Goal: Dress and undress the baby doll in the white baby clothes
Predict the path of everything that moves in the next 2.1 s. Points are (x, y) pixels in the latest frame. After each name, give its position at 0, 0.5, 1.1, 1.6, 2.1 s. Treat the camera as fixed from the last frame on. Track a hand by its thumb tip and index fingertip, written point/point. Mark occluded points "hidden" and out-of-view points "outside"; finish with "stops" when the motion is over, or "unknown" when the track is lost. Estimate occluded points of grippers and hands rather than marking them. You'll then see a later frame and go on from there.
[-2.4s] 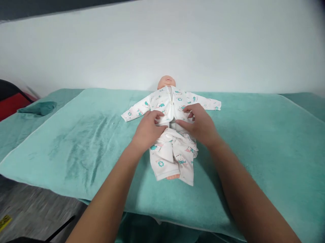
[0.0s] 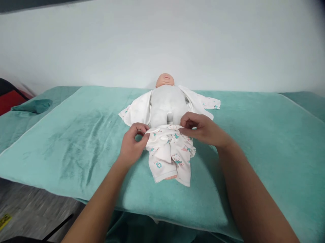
white patterned baby pants: (171, 153) (171, 146) (172, 150) (169, 149) (169, 145)
left hand: (150, 133)/(146, 134) (153, 130)/(154, 125) (153, 134)/(151, 138) (153, 127)/(148, 129) (152, 107)/(149, 109)
right hand: (181, 131)/(186, 130) (187, 116)/(190, 116) (183, 121)/(188, 124) (184, 127)/(187, 126) (187, 108)/(189, 106)

